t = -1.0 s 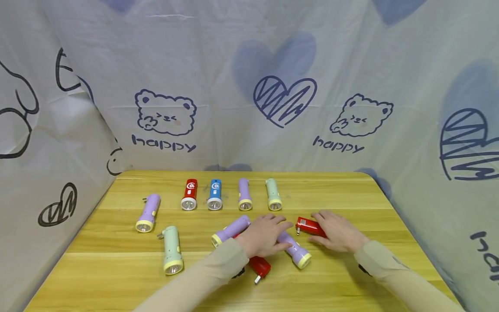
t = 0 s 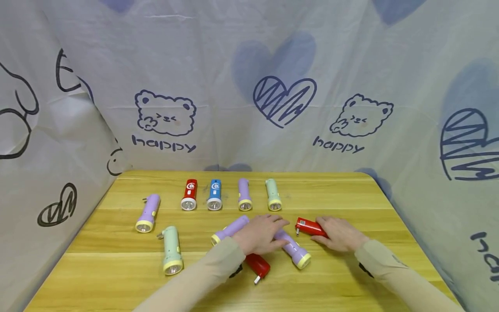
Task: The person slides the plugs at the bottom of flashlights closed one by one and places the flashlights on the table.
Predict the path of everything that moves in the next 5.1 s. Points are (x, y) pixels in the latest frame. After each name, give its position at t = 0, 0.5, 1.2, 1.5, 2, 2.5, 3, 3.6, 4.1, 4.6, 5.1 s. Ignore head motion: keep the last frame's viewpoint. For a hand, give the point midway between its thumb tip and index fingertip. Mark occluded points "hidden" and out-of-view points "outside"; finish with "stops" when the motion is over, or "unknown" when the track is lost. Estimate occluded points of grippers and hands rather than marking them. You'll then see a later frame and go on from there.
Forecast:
small red flashlight with white rim: (313, 229) (312, 216) (278, 208) (269, 211) (265, 211) (262, 207) (260, 205) (258, 201) (255, 201) stops
left hand: (285, 227) (273, 209) (246, 192) (247, 190) (248, 191) (247, 189) (247, 187) (247, 184) stops
right hand: (310, 229) (305, 217) (271, 210) (262, 213) (259, 211) (254, 207) (253, 206) (251, 200) (248, 198) (246, 199) (246, 202)

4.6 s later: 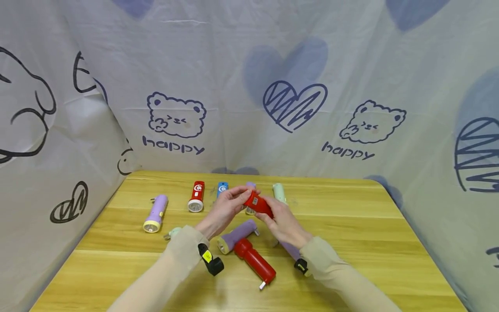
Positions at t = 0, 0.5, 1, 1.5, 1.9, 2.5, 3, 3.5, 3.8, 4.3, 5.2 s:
small red flashlight with white rim: (261, 206) (260, 209) (259, 205) (261, 207) (263, 206) (265, 207) (264, 207) (262, 211) (261, 215) (262, 219) (274, 215)
right hand: (253, 203) (253, 206) (252, 205) (254, 205) (256, 204) (258, 203) (256, 204) (254, 214) (255, 218) (257, 221) (268, 216)

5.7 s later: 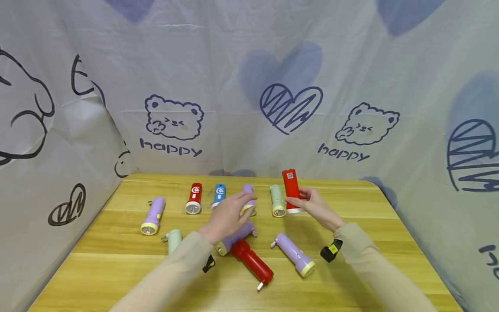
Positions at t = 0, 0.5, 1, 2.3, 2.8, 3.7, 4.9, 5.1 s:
small red flashlight with white rim: (292, 191) (303, 181) (305, 186) (307, 201) stops
left hand: (255, 201) (258, 209) (259, 214) (261, 218) stops
right hand: (284, 194) (295, 181) (298, 187) (303, 200) (304, 199) (305, 193) (289, 209) (287, 217)

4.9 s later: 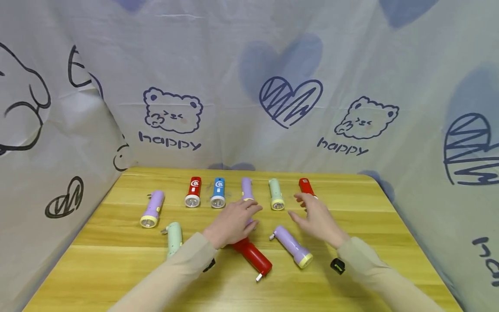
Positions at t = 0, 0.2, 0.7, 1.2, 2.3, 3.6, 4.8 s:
purple flashlight with yellow rim: (293, 246) (293, 246) (293, 246) (292, 245) (292, 245) (289, 223) (274, 215)
left hand: (259, 211) (259, 211) (261, 213) (261, 214) (261, 217) (252, 198) (256, 192)
right hand: (287, 202) (286, 210) (285, 226) (283, 239) (286, 244) (279, 220) (268, 213)

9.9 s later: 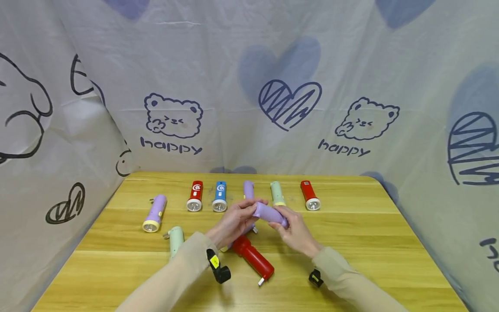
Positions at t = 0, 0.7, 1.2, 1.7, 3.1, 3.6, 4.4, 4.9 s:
purple flashlight with yellow rim: (272, 216) (274, 217) (273, 218) (275, 223) (322, 217) (325, 230) (325, 241) (325, 242)
left hand: (259, 200) (260, 199) (261, 199) (263, 198) (291, 224) (292, 231) (289, 230) (287, 230)
right hand: (267, 212) (267, 216) (268, 221) (270, 223) (313, 217) (317, 229) (317, 237) (318, 238)

